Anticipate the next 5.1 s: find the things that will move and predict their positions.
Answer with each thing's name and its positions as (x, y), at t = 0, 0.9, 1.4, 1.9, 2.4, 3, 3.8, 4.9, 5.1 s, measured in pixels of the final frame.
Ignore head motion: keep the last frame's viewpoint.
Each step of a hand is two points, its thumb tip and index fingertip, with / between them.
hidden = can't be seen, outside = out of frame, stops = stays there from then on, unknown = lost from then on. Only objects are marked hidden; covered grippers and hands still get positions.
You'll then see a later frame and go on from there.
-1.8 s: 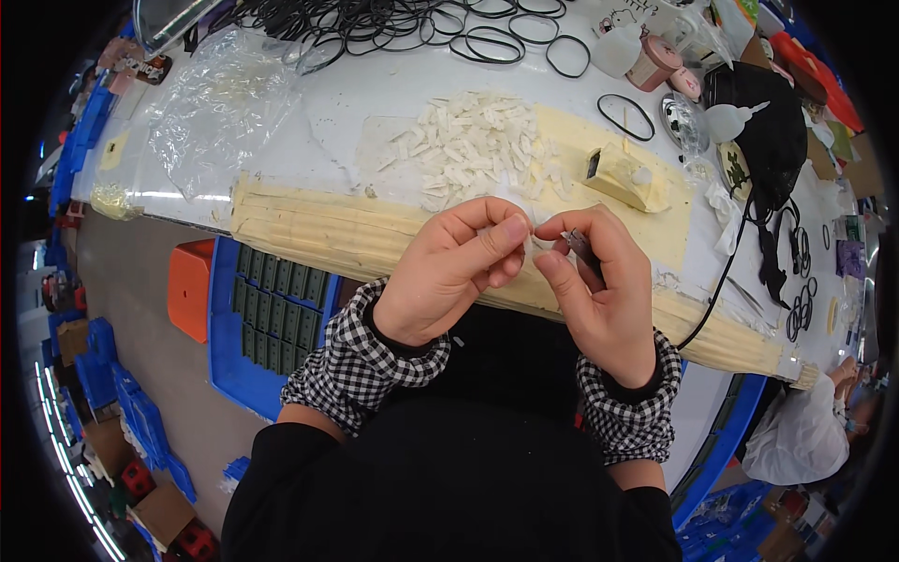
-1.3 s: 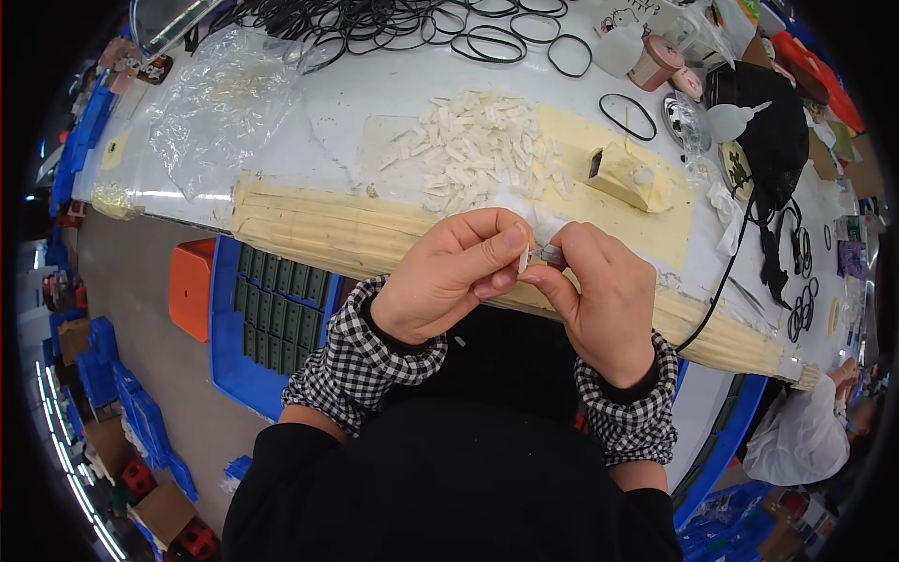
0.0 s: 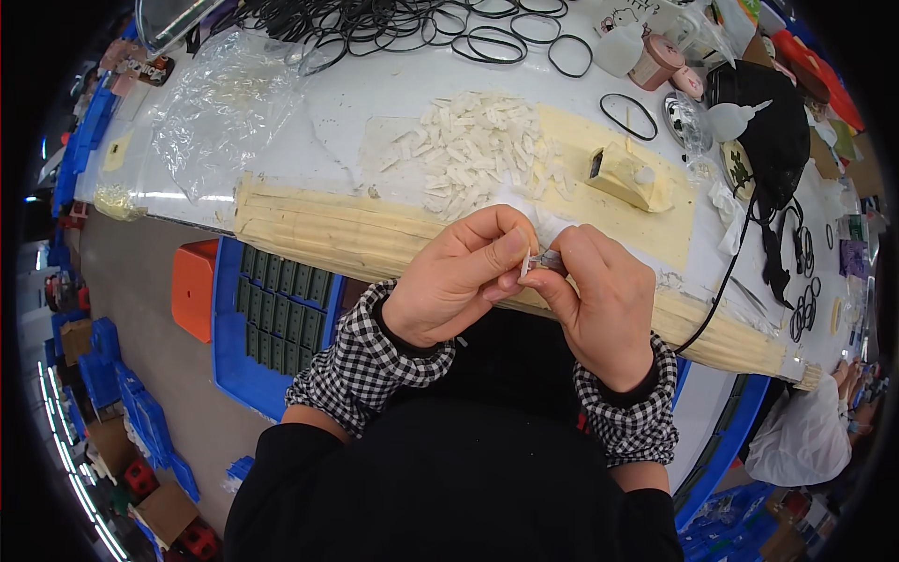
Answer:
small metal trimming knife: hidden (546, 264) (564, 271) (497, 342) (458, 339) (633, 257) (571, 236) (562, 250) (560, 253)
small white plastic piece: (525, 264) (524, 267) (520, 254) (464, 228) hidden hidden hidden hidden hidden
small white plastic piece: (461, 340) (461, 340) (461, 340) (461, 340) (493, 313) (550, 263) (547, 231) (538, 252) (537, 253)
left hand: (516, 232)/(523, 250) (515, 232)/(524, 253) (507, 223)/(510, 248) (455, 202)/(471, 219) (417, 190)/(446, 189) (523, 245)/(543, 264) (530, 211)/(540, 221) (530, 229)/(531, 243) (529, 229)/(528, 244)

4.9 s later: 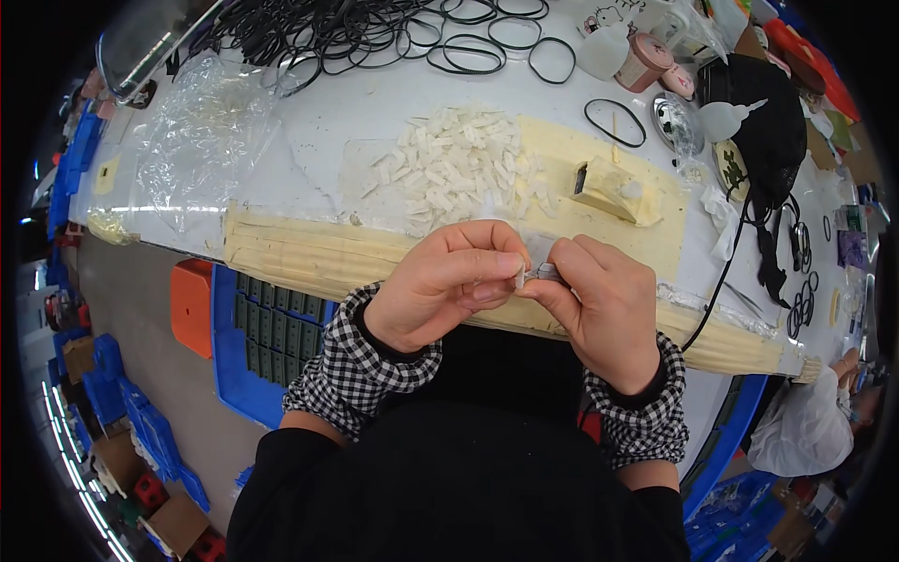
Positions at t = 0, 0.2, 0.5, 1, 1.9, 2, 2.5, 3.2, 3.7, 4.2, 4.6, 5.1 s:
left hand: (510, 256)/(512, 268) (510, 256)/(509, 270) (509, 257)/(508, 270) (509, 258)/(508, 272) (507, 257)/(508, 267) (502, 251)/(500, 262) (456, 209)/(489, 208) (505, 237)/(515, 266) (508, 249)/(517, 273) (512, 253)/(515, 275) stops
right hand: (520, 286)/(564, 275) (519, 293)/(557, 278) (519, 290)/(559, 275) (517, 292)/(558, 275) (518, 292)/(563, 278) (524, 284)/(567, 270) (554, 283)/(562, 268) (522, 287)/(557, 265) (515, 289)/(557, 279) (515, 296)/(557, 285) stops

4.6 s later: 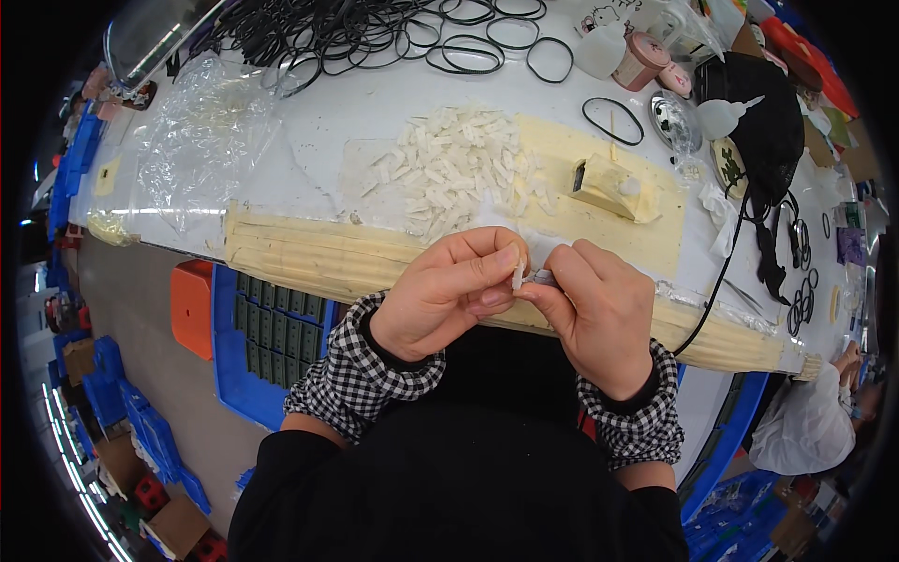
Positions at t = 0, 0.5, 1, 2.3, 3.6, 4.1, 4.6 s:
small metal trimming knife: (542, 277) (541, 278) (569, 262) (544, 269) (538, 275) (539, 272) (591, 251)
small white plastic piece: hidden hidden hidden (513, 264) (510, 275) (511, 278) (491, 248)
left hand: (507, 248)/(511, 271) (509, 251)/(510, 275) (502, 242)/(501, 263) (500, 231)/(508, 265) (498, 244)/(501, 271) (503, 245)/(499, 275) (474, 220)/(482, 249)
right hand: (515, 292)/(559, 281) (514, 294)/(558, 282) (537, 275)/(575, 267) (509, 290)/(550, 272) (508, 291)/(555, 280) (507, 290)/(556, 280) (549, 262)/(580, 266)

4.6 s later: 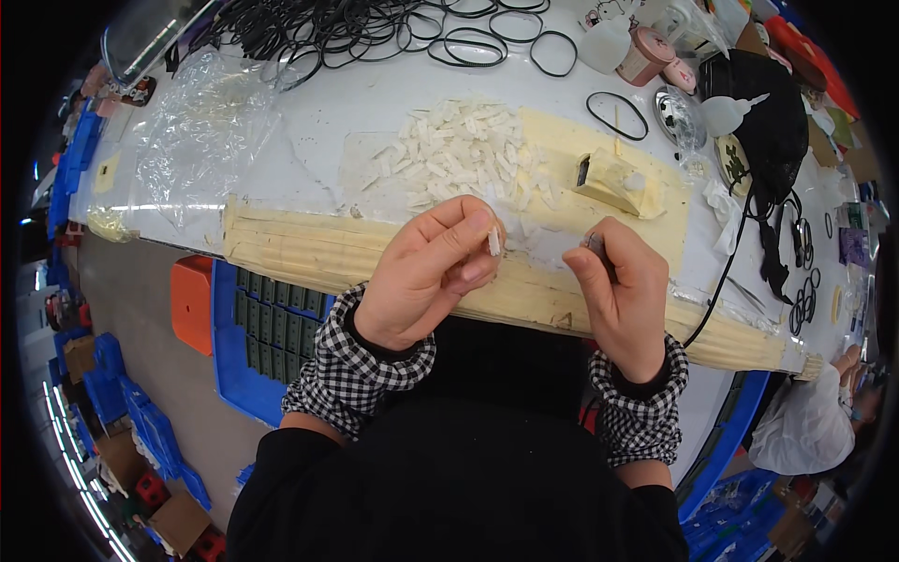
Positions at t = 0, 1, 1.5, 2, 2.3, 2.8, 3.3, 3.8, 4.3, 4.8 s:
small metal trimming knife: (596, 246) (563, 255) (541, 253) (540, 262) (542, 261) (539, 265) (536, 268) (569, 243) (555, 254) (569, 248)
handful of small white plastic pieces: hidden hidden hidden hidden hidden hidden hidden hidden (435, 226) (466, 253)
small white plastic piece: hidden (519, 235) (515, 256) (513, 268) (512, 268) (511, 269) (510, 268) (490, 230) (483, 226) hidden
left hand: (478, 214)/(486, 243) (504, 218)/(515, 223) (502, 221)/(512, 249) (502, 234)/(512, 257) (502, 234)/(505, 262) (504, 237)/(502, 263) (500, 237)/(498, 263) (476, 206)/(477, 227) (469, 205)/(471, 222) (473, 201)/(505, 207)
right hand: (554, 257)/(585, 261) (524, 247)/(541, 232) (508, 269)/(550, 257) (511, 280)/(556, 268) (513, 279)/(557, 267) (510, 283)/(557, 270) (510, 285)/(558, 272) (556, 247)/(561, 234) (548, 262)/(557, 252) (558, 253)/(566, 241)

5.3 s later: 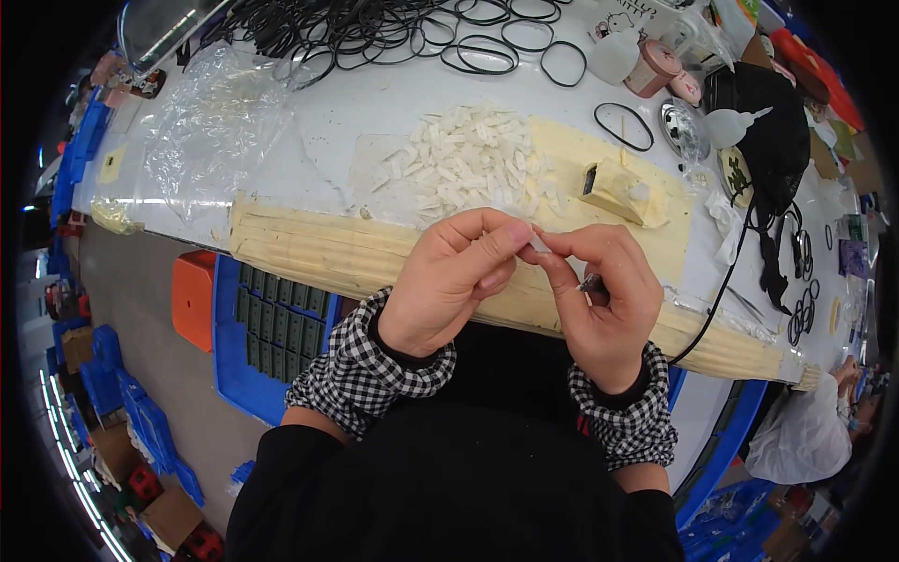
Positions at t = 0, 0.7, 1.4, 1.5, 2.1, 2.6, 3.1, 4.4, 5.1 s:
small metal trimming knife: (593, 284) (549, 261) (544, 264) (545, 262) (543, 264) (541, 271) (569, 255) (558, 257) (541, 260)
small white plastic piece: (537, 243) (522, 260) (519, 263) (519, 264) (516, 264) (518, 269) (491, 235) hidden hidden
left hand: (513, 228)/(531, 240) (513, 223)/(522, 254) (510, 228)/(521, 254) (511, 229)/(522, 252) (509, 232)/(517, 252) (508, 227)/(512, 263) (474, 208)/(490, 234) (505, 228)/(522, 245) (505, 230)/(523, 246)
right hand: (551, 259)/(558, 244) (517, 275)/(562, 268) (516, 277)/(559, 271) (515, 274)/(561, 267) (517, 276)/(562, 267) (516, 282)/(560, 276) (535, 266)/(560, 262) (521, 276)/(551, 260) (510, 275)/(555, 265)

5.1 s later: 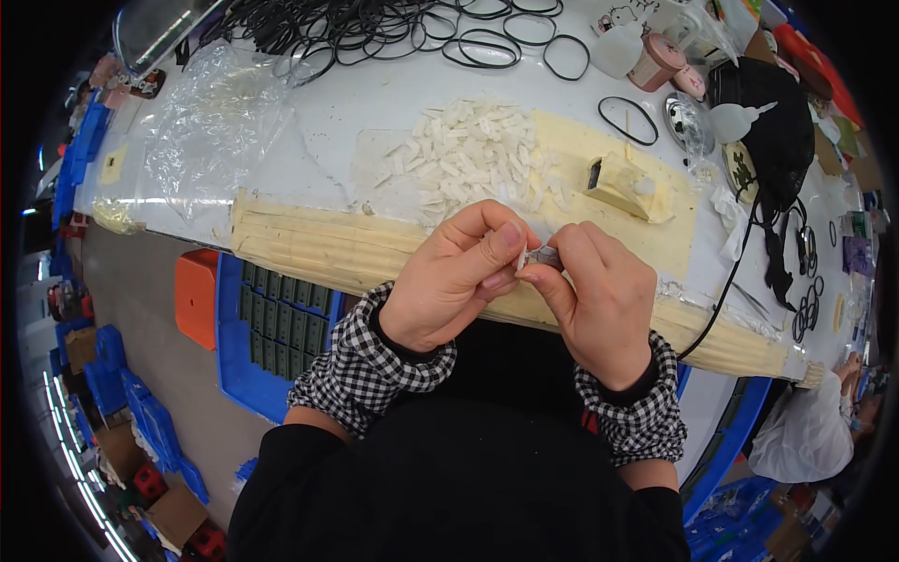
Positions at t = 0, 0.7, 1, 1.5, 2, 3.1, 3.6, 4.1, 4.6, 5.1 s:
small metal trimming knife: (545, 256) (547, 262) (549, 261) (587, 244) (533, 237) (545, 252) (540, 259) (542, 262) stops
small white plastic piece: (521, 260) (524, 262) (525, 262) (510, 245) hidden hidden hidden hidden hidden hidden
left hand: (509, 225)/(527, 241) (508, 229)/(527, 245) (509, 228)/(527, 245) (495, 216)/(510, 233) (439, 182)/(468, 184) (508, 224)/(520, 253) (509, 224)/(517, 257) (508, 225)/(521, 259) (511, 227)/(521, 263) (507, 236)/(514, 260)
right hand: (514, 271)/(560, 261) (516, 278)/(562, 268) (518, 276)/(563, 263) (546, 258)/(584, 249) (529, 246)/(543, 237) (513, 268)/(555, 257) (511, 274)/(552, 262) (512, 279)/(552, 264) (512, 283)/(553, 262) (519, 282)/(557, 268)

